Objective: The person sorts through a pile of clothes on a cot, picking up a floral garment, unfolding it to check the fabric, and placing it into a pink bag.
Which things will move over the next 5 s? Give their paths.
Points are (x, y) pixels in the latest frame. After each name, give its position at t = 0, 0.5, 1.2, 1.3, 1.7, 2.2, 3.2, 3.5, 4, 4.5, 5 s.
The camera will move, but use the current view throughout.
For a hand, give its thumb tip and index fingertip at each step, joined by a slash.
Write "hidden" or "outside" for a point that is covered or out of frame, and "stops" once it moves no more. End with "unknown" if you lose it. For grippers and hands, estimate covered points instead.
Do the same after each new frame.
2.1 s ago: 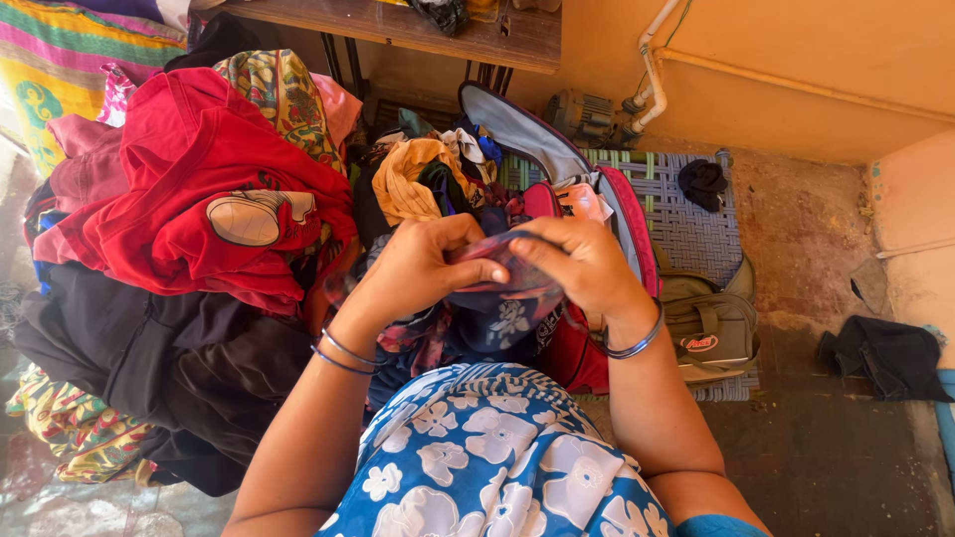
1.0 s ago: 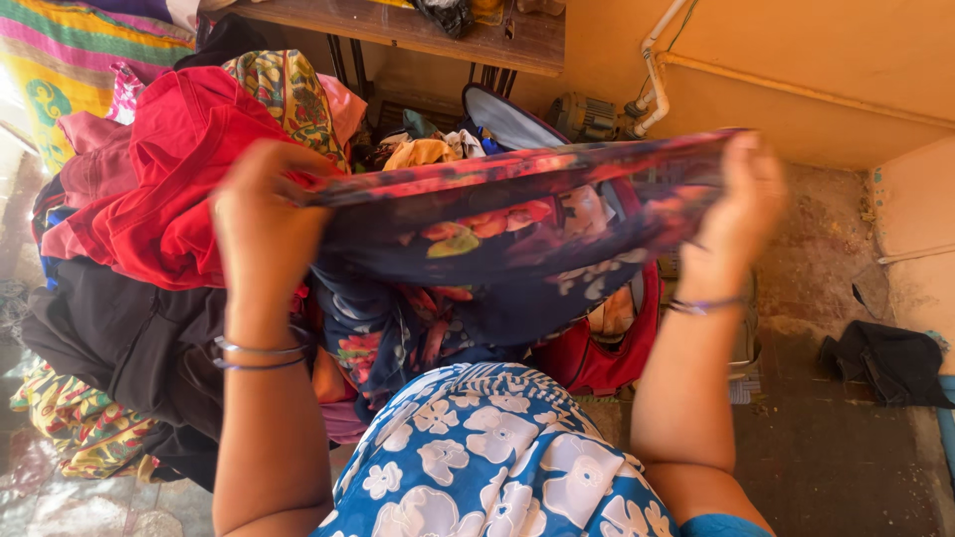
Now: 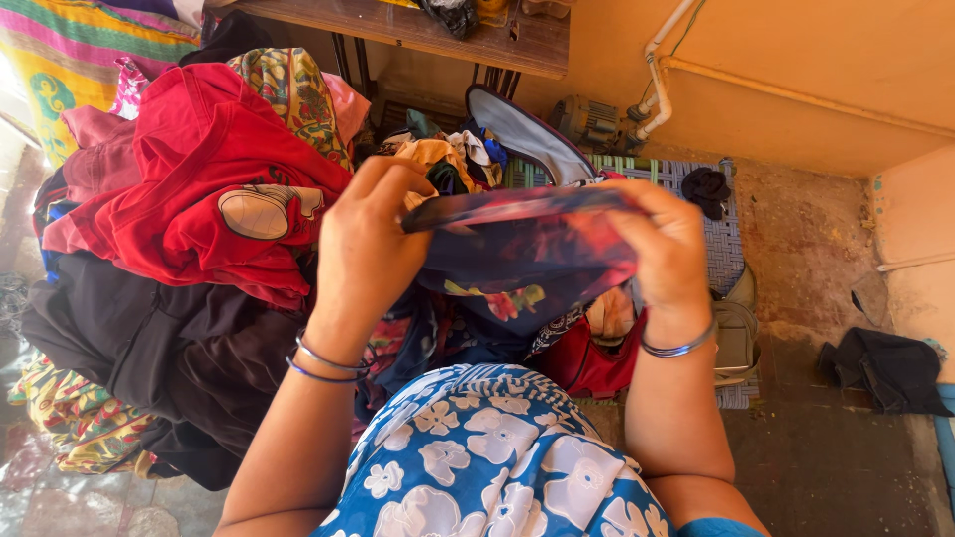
navy floral garment with red border: (500, 268) (523, 246) (459, 315) (466, 317) (503, 265) (521, 240) (482, 295) (503, 248) (488, 255) (486, 292) (492, 259)
left hand: (428, 216)/(426, 191) (353, 193)/(367, 160) (501, 238)/(499, 237) (510, 257)/(492, 237) (413, 211)/(421, 179) (308, 161)/(303, 130) (499, 258)/(491, 236) (377, 196)/(379, 178) (363, 177)/(372, 161) (489, 233)/(478, 208) (441, 188)/(446, 183)
right hand: (608, 220)/(589, 197) (780, 187)/(787, 156) (476, 271)/(469, 233) (491, 255)/(478, 236) (610, 208)/(597, 197) (832, 211)/(796, 208) (501, 245)/(485, 234) (647, 208)/(648, 187) (602, 216)/(604, 172) (515, 242)/(505, 222) (552, 235)/(547, 185)

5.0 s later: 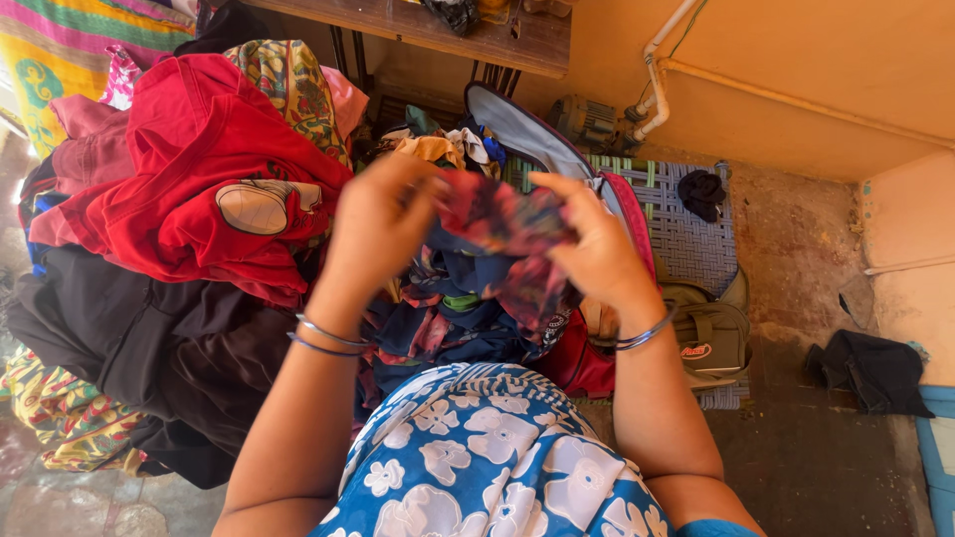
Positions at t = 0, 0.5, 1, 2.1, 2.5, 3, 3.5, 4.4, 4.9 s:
navy floral garment with red border: (485, 261) (524, 256) (524, 269) (454, 302) (432, 257) (447, 290) (451, 297) (452, 311) (467, 308)
left hand: (435, 189)/(440, 183) (483, 276)/(463, 246) (421, 290)/(422, 275) (474, 235)/(497, 216) (354, 135)/(350, 125) (418, 233)/(394, 223) (447, 229)/(451, 218) (457, 272)/(464, 240) (482, 270)/(479, 246)
right hand: (546, 237)/(542, 187) (625, 198)/(614, 186) (684, 183)/(675, 169) (498, 248)/(490, 233) (593, 147)/(627, 106) (540, 261)/(551, 230) (505, 243)/(501, 231) (481, 266)/(475, 259) (495, 272)/(496, 265)

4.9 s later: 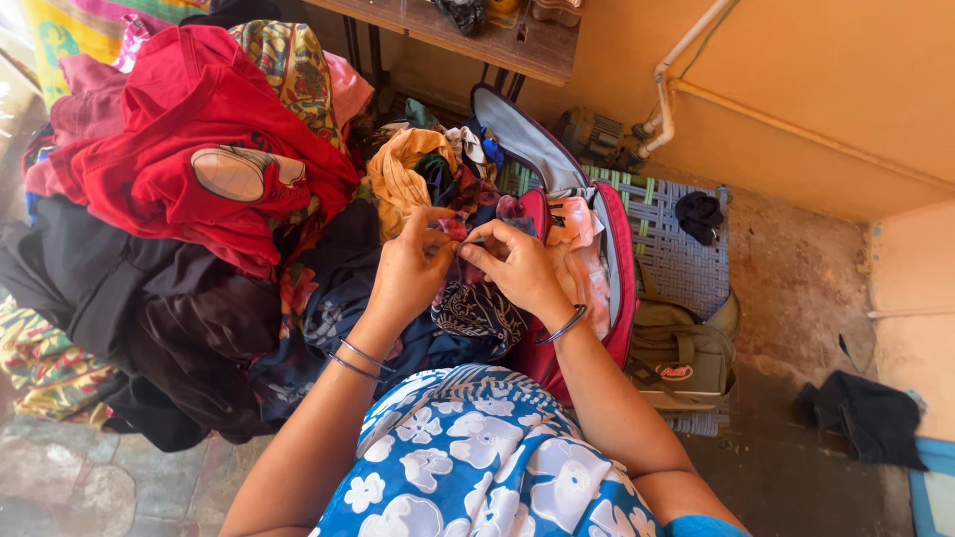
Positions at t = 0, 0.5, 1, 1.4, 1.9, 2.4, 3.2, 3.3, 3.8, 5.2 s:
navy floral garment with red border: (433, 283) (443, 300) (439, 312) (436, 304) (396, 323) (390, 303) (376, 299) (375, 299) (365, 315) (380, 304)
left hand: (450, 246)/(451, 222) (462, 259)/(460, 249) (464, 280)/(454, 269) (415, 311)/(407, 305) (268, 319)/(260, 323) (216, 301)/(204, 295) (238, 262)/(231, 265) (242, 268)/(235, 269) (197, 291)/(188, 293) (286, 274)/(283, 274)
right hand: (465, 252)/(468, 246) (477, 266)/(473, 259) (464, 274)/(463, 253) (434, 338)/(430, 324) (466, 331)/(459, 313) (494, 282)/(480, 259) (455, 314)/(448, 302) (443, 314)/(436, 301) (449, 336)/(424, 302) (433, 297)/(429, 282)

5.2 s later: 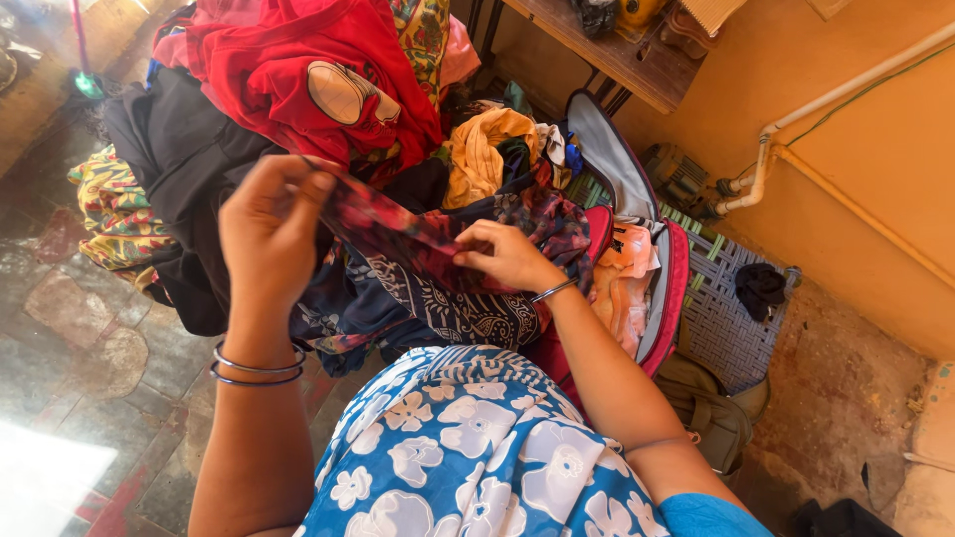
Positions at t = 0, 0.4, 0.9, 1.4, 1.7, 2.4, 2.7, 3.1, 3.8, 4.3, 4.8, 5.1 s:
navy floral garment with red border: (406, 246) (395, 236) (396, 235) (385, 237) stops
left hand: (331, 178)/(328, 177) (271, 157)/(267, 161) (251, 152)/(246, 156) (187, 154)/(183, 163) (164, 164)/(168, 167) (153, 171)/(161, 178) (161, 164)/(164, 171) (167, 165)/(171, 172) (177, 163)/(181, 169) (179, 164)/(181, 171) (185, 164)/(185, 170) (178, 167)/(176, 170)
right hand: (456, 263)/(457, 248) (493, 244)/(494, 243) (472, 287)/(468, 276) (505, 244)/(509, 238) (511, 241)/(515, 235) (517, 246)/(517, 239) (518, 272)/(504, 251) (514, 286)/(508, 267) (503, 278)/(499, 276) (496, 283)/(488, 259) (491, 280)/(487, 270) (488, 277)/(478, 262)

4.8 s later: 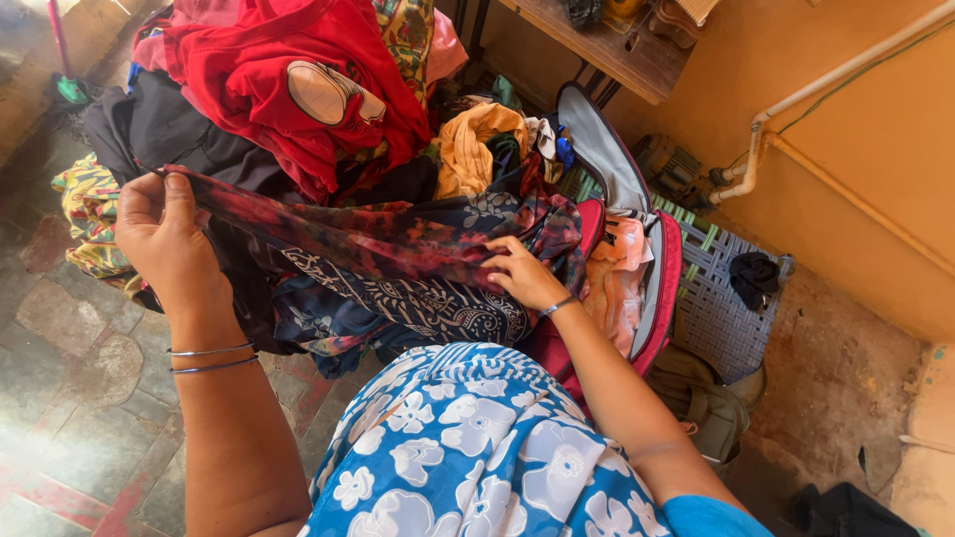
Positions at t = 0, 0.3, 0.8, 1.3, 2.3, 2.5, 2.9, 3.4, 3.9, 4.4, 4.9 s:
navy floral garment with red border: (385, 239) (381, 239) (381, 239) (379, 240) (433, 255) (443, 267) (444, 256) (418, 248) (410, 239) (393, 242) (381, 247)
left hand: (173, 167)/(174, 173) (166, 170)/(165, 174) (164, 172)/(163, 177) (167, 172)/(167, 179) (431, 246)/(432, 214) (462, 262)/(460, 228) (425, 237)/(419, 228) (346, 197)/(340, 190) (304, 180)/(294, 176) (217, 186)/(209, 186) (219, 199)/(206, 200)
right hand: (488, 278)/(483, 267) (484, 274)/(475, 260) (488, 272)/(478, 252) (521, 240)/(524, 233) (465, 243)/(466, 242) (454, 244)/(454, 242) (464, 261)/(470, 256) (464, 265)/(455, 242) (437, 284)/(435, 271) (487, 281)/(482, 273) (477, 231)/(472, 210)

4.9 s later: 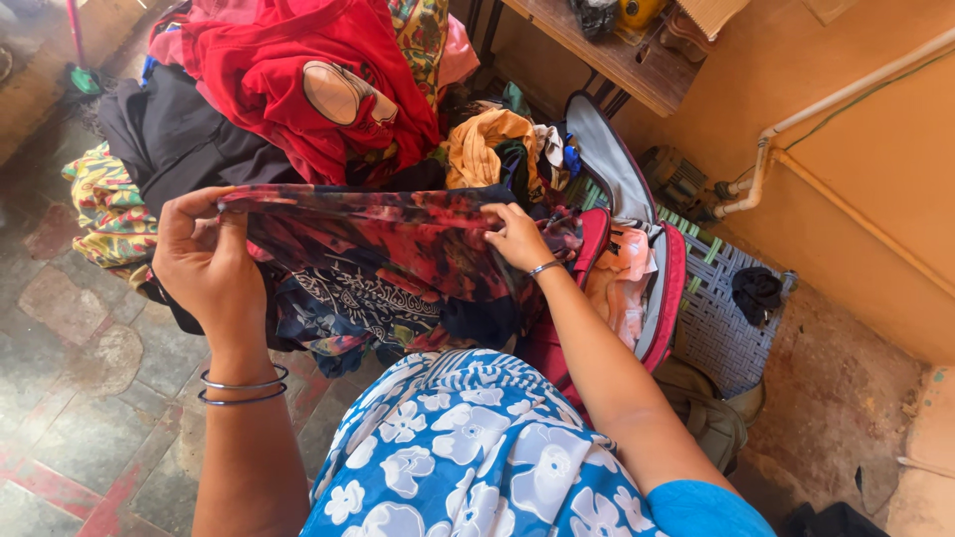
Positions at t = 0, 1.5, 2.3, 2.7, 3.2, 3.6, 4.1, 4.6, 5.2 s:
navy floral garment with red border: (391, 246) (443, 271) (424, 259) (392, 257) (383, 255) (399, 261) (443, 284) (451, 274) (409, 254)
left hand: (239, 191)/(226, 192) (382, 223)/(388, 209) (339, 208)/(331, 205) (256, 192)/(240, 198) (198, 190)/(183, 192) (248, 192)/(236, 194) (461, 272)/(457, 250) (429, 251)/(431, 232) (275, 168)/(260, 171)
right hand: (485, 235)/(481, 214) (479, 226)/(484, 222) (469, 282)/(472, 272) (488, 287)/(487, 272) (515, 275)/(510, 263) (513, 242)/(516, 244) (464, 253)/(463, 253) (486, 266)/(482, 270) (513, 280)/(513, 267)

